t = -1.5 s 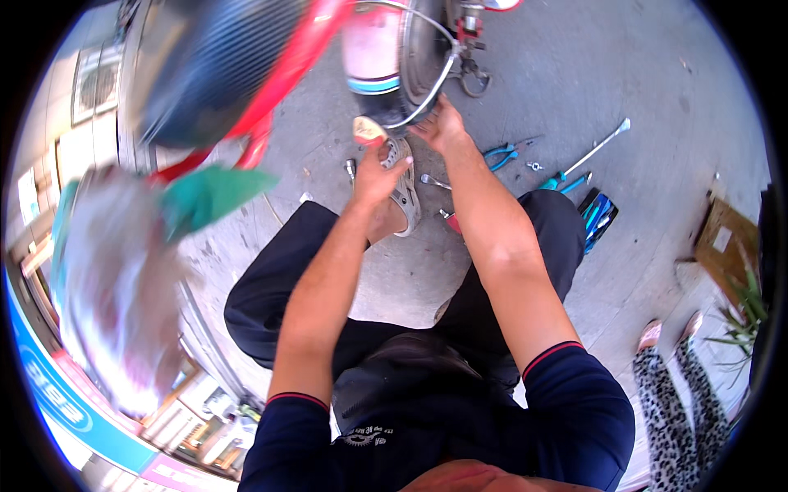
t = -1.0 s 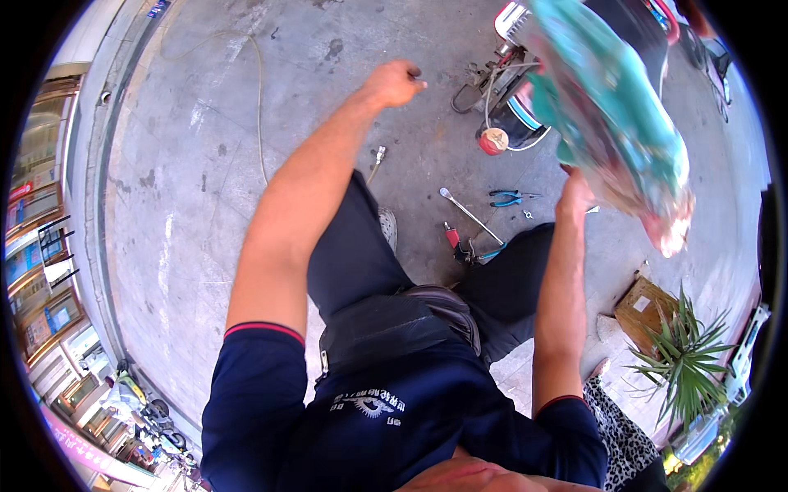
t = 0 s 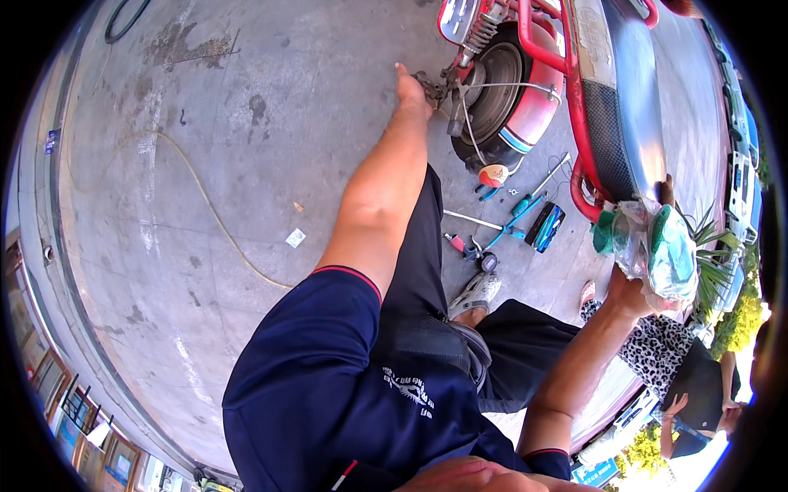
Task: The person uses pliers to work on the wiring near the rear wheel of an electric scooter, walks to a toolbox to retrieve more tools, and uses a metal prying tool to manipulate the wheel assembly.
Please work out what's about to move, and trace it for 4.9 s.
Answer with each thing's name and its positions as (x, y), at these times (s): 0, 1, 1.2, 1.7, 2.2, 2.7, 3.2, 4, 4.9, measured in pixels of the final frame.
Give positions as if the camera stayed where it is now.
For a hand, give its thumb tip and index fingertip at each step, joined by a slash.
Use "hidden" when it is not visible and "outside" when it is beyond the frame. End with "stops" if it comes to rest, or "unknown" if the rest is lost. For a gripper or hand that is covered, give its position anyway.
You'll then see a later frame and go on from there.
tire lever with teal handle: (542, 186) (542, 186) (542, 186) (537, 177) (539, 180) (516, 217) (527, 210) (507, 124) (489, 123)
scooter rear wheel with black tire: (495, 93) (500, 102) (517, 106) (526, 118) (523, 116) (538, 132) (528, 120) (543, 126) (553, 135)
left hand: (396, 62)/(416, 75) (444, 154)/(421, 139) (443, 153)/(419, 140) (447, 151)/(422, 142) (447, 150)/(421, 133) (446, 147)/(431, 131) (434, 147)/(423, 130) (450, 160)/(432, 142) (459, 155)/(439, 141)
right hand: (681, 255)/(671, 198) (455, 157)/(449, 156) (487, 166)/(489, 164) (526, 177)/(529, 180) (528, 182)/(522, 181) (503, 221)/(497, 218) (514, 215)/(511, 213) (525, 116)/(534, 108) (519, 200)/(526, 201)

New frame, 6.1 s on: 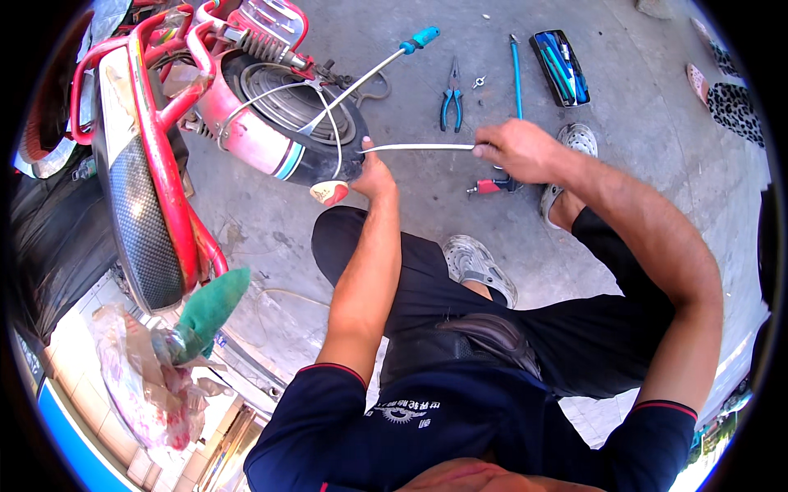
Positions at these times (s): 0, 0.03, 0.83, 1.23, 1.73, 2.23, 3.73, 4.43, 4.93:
tire lever with dark gray and teal handle: (461, 146) (452, 154) (405, 187) (414, 191) (406, 200) (418, 169) (425, 123) (395, 67) (422, 170)
right hand: (475, 154)/(483, 151) (469, 160)/(476, 158) (417, 196)/(421, 197) (423, 200)/(427, 200) (413, 210)/(415, 209) (426, 178)/(434, 178) (433, 134)/(428, 126) (408, 69)/(407, 58) (425, 179)/(433, 175)

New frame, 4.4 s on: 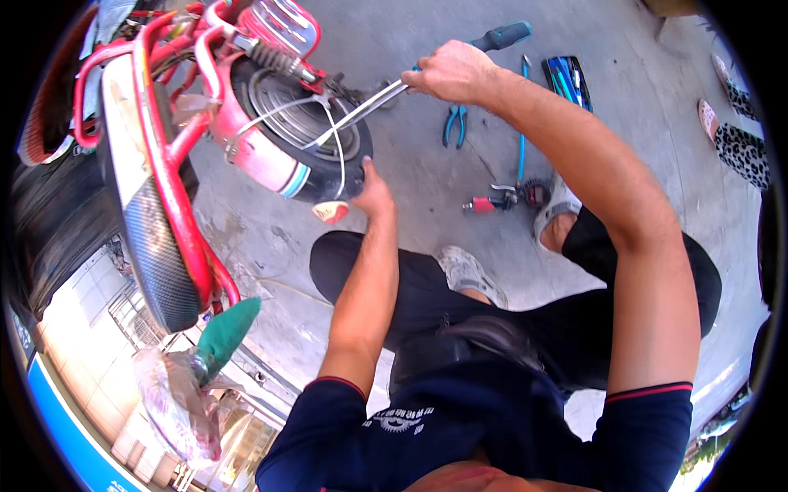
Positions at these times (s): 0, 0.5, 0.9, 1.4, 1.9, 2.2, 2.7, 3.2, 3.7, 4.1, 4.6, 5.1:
tire lever with teal handle: (376, 97) (376, 97) (376, 97) (376, 97) (406, 143) (397, 96) (361, 112) (361, 110) (366, 114) (359, 124) stops
tire lever with dark gray and teal handle: (406, 86) (423, 191) (409, 216) (429, 172) (399, 202) (399, 202) (399, 202) (399, 202) (399, 202) (401, 198) (419, 202) (409, 101)
right hand: (419, 87)/(419, 76) (425, 200)/(433, 195) (407, 222)/(411, 218) (438, 184)/(439, 170) (440, 147)/(433, 136) (423, 64)/(415, 48) (394, 105)/(390, 82) (397, 100)/(394, 76) (410, 105)/(411, 67) (403, 205)/(416, 204) (416, 201)/(433, 197) (419, 93)/(415, 82)

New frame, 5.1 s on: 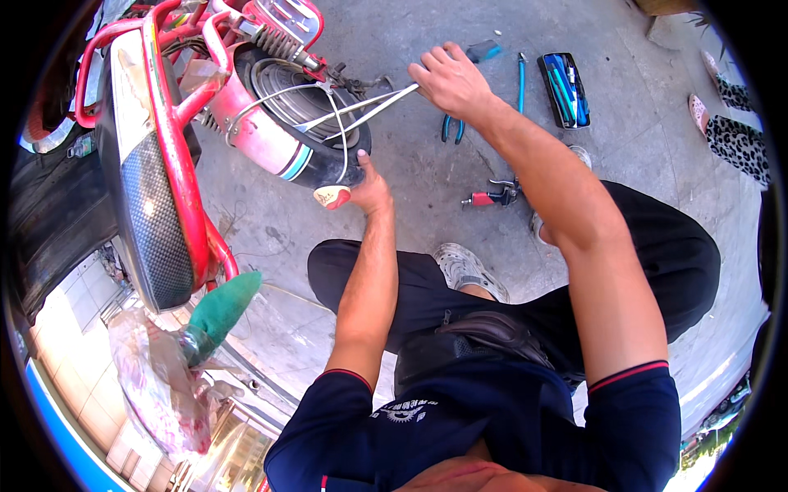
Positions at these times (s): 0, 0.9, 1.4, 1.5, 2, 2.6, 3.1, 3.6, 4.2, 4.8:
tire lever with dark gray and teal handle: (412, 89) (397, 125) (421, 164) (426, 178) (415, 203) (404, 205) (407, 195) (420, 194) (444, 178) (436, 101)
right hand: (420, 84)/(417, 73) (421, 134)/(416, 126) (433, 187)/(443, 179) (437, 193)/(447, 185) (425, 211)/(429, 222) (406, 212)/(408, 224) (417, 200)/(421, 208) (413, 200)/(426, 201) (430, 183)/(439, 177) (439, 92)/(436, 84)

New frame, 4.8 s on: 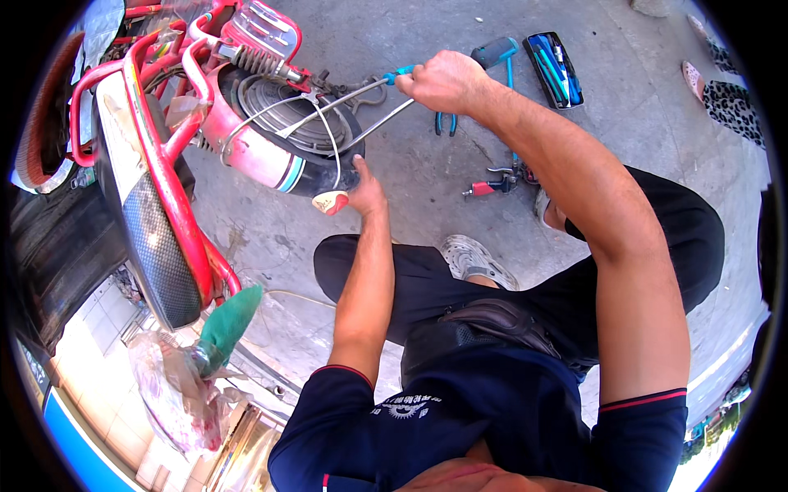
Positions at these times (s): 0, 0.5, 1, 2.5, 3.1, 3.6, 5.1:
tire lever with dark gray and teal handle: (416, 98) (401, 86) (388, 85) (403, 92) (385, 85) (378, 129) (414, 198)
right hand: (421, 88)/(418, 81) (403, 69)/(397, 60) (389, 61)/(379, 50) (413, 75)/(414, 72) (397, 61)/(390, 52) (409, 132)/(408, 126) (431, 211)/(428, 200)

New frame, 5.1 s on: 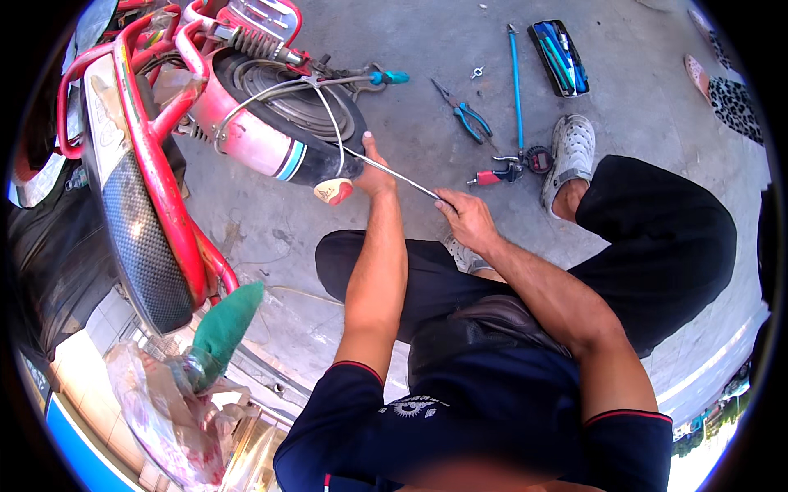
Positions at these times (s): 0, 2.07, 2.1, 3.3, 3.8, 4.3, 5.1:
tire lever with dark gray and teal handle: (421, 188) (430, 184) (426, 188) (400, 54) (410, 125) (439, 173) (425, 162)
scooter rear wheel with black tire: (293, 103) (290, 105) (285, 107) (299, 100) (300, 108) (296, 109) (303, 121)
left hand: (366, 135)/(342, 135) (356, 142)/(337, 145) (353, 143)/(335, 147) (367, 137)/(341, 146) (364, 140)/(345, 149) (358, 141)/(339, 151) (359, 151)/(330, 165)
right hand: (439, 202)/(436, 191) (427, 200)/(436, 199) (424, 198)/(435, 197) (414, 45)/(409, 39) (425, 131)/(431, 124) (455, 180)/(465, 180) (436, 167)/(450, 170)

